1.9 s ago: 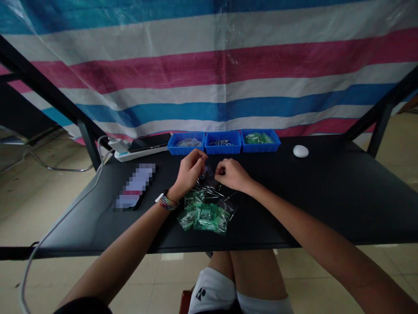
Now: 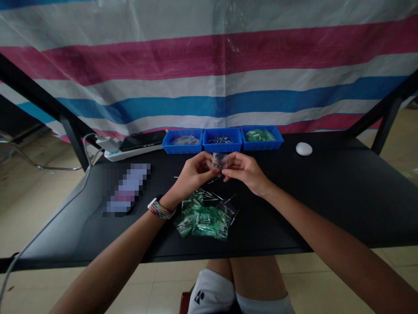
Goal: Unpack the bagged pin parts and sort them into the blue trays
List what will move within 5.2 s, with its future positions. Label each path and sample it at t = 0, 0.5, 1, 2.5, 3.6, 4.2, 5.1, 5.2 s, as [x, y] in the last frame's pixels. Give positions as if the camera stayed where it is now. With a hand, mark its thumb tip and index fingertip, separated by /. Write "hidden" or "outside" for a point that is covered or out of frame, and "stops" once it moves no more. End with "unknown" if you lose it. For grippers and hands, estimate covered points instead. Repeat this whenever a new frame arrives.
small clear plastic bag: [219, 161] [220, 164] [221, 164] [218, 165] [203, 173] stops
left hand: [221, 172]/[215, 166] [222, 171]/[217, 170] [224, 172]/[217, 175] [220, 166]/[216, 169] [188, 149]/[187, 146] [221, 173]/[217, 180] [219, 167]/[214, 166] [219, 167]/[214, 166]
right hand: [221, 173]/[224, 164] [221, 175]/[226, 167] [223, 174]/[224, 167] [223, 166]/[226, 164] [223, 180]/[211, 185] [224, 167]/[225, 161] [224, 166]/[228, 167] [224, 167]/[229, 167]

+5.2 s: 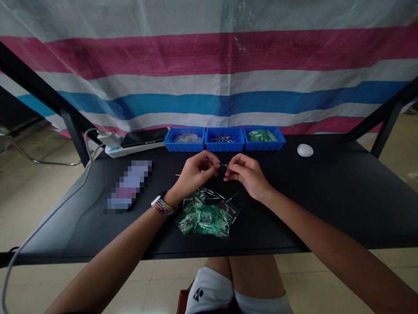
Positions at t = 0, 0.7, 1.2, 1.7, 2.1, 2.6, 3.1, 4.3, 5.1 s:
small clear plastic bag: [206, 171] [206, 171] [218, 171] [221, 160] [221, 161] [219, 164] [221, 159] [212, 151] [190, 139]
left hand: [222, 166]/[217, 165] [204, 153]/[205, 153] [200, 150]/[201, 151] [221, 166]/[216, 168] [222, 166]/[216, 169] [214, 155]/[217, 176] [220, 161]/[219, 170] [208, 153]/[206, 156] [183, 139]/[192, 141]
right hand: [227, 165]/[232, 166] [232, 160]/[225, 160] [221, 176]/[218, 173] [227, 159]/[224, 161] [221, 166]/[224, 169] [224, 167]/[222, 170] [230, 159]/[228, 161] [233, 165]/[223, 158] [206, 220]/[212, 207]

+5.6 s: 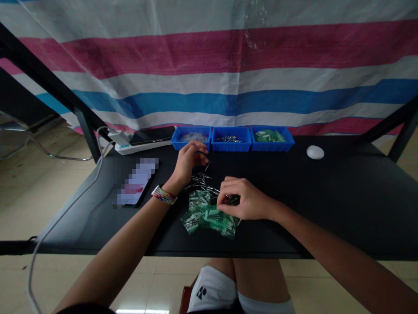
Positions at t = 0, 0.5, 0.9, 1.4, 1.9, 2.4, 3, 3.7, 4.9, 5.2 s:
green bag of pins: [214, 215] [225, 162] [227, 163] [229, 161] [229, 161] [230, 159] [230, 160] [232, 163] [245, 151] [296, 125]
left hand: [201, 146]/[205, 149] [222, 160]/[218, 165] [226, 165]/[217, 167] [216, 151]/[220, 176] [226, 162]/[223, 165] [227, 162]/[224, 164] [232, 170]/[227, 170] [231, 173]/[227, 174] [230, 173]/[231, 170] [230, 174]/[232, 172]
right hand: [218, 206]/[223, 210] [233, 164]/[236, 166] [229, 168]/[233, 167] [236, 164]/[236, 164] [239, 162]/[238, 150] [229, 168]/[231, 167] [228, 170]/[230, 173] [227, 173]/[229, 173] [246, 151]/[247, 146] [289, 128]/[287, 119]

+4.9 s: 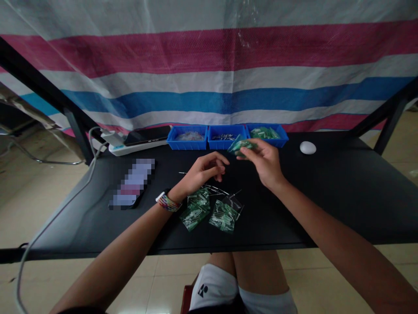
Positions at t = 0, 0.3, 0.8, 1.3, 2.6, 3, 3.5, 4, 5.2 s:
green bag of pins: [241, 147] [288, 121] [264, 132] stops
green bag of pins: [223, 216] [223, 216] [223, 216] [221, 213] [227, 159] [226, 158] [226, 163] [224, 165] [227, 167]
left hand: [226, 169]/[227, 167] [227, 171]/[228, 169] [223, 164]/[224, 164] [204, 150]/[206, 146] [226, 163]/[222, 161] [228, 166]/[221, 165] [227, 169]/[222, 169] [228, 168]/[225, 172] [228, 164]/[221, 173]
right hand: [242, 148]/[242, 143] [282, 124]/[280, 116] [259, 142]/[257, 136] [213, 228]/[212, 201] [222, 175]/[226, 171] [222, 172]/[228, 172] [226, 171]/[230, 176] [225, 171]/[229, 179] [227, 166]/[227, 163]

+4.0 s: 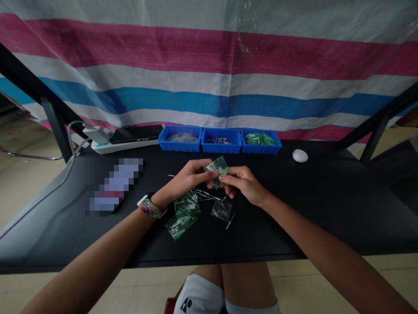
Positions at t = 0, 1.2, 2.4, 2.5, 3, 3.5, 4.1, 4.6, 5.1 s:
green bag of pins: [217, 171] [221, 174] [312, 111] [309, 110] [258, 139] stops
thin metal pin: [227, 196] [227, 196] [227, 196] [227, 196] [227, 196] [224, 196] [225, 174] [221, 167] [222, 167]
left hand: [221, 175]/[218, 178] [221, 171]/[214, 179] [217, 170]/[218, 167] [217, 170]/[218, 167] [216, 170]/[216, 167] [213, 167]/[214, 166] [218, 172]/[219, 174] [218, 168]/[213, 171] [219, 170]/[212, 169]
right hand: [218, 178]/[222, 186] [220, 173]/[220, 169] [301, 117]/[300, 107] [296, 121]/[295, 109] [254, 143]/[259, 130] [228, 197]/[224, 197] [225, 175]/[230, 172] [224, 168]/[229, 166] [228, 163]/[230, 173]

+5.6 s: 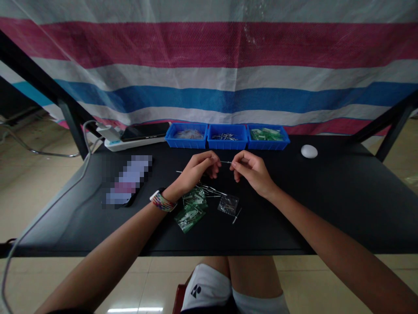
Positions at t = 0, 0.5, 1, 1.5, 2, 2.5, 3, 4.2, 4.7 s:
thin metal pin: [226, 162] [227, 163] [238, 128] hidden hidden hidden hidden hidden hidden
thin metal pin: hidden hidden [219, 193] [219, 193] [222, 171] [226, 165] [228, 162] [226, 162] hidden
left hand: [219, 159]/[219, 167] [223, 166]/[220, 167] [214, 158]/[215, 158] [213, 157]/[214, 157] [220, 164]/[218, 168] [225, 166]/[220, 169] [224, 163]/[219, 164] [223, 164]/[216, 161] [210, 157]/[212, 152]
right hand: [230, 163]/[235, 166] [230, 164]/[237, 164] [241, 134]/[243, 134] [225, 188]/[225, 187] [228, 178]/[229, 175] [227, 169]/[229, 165] [230, 163]/[234, 162] [228, 165]/[235, 164] [242, 143]/[239, 140]

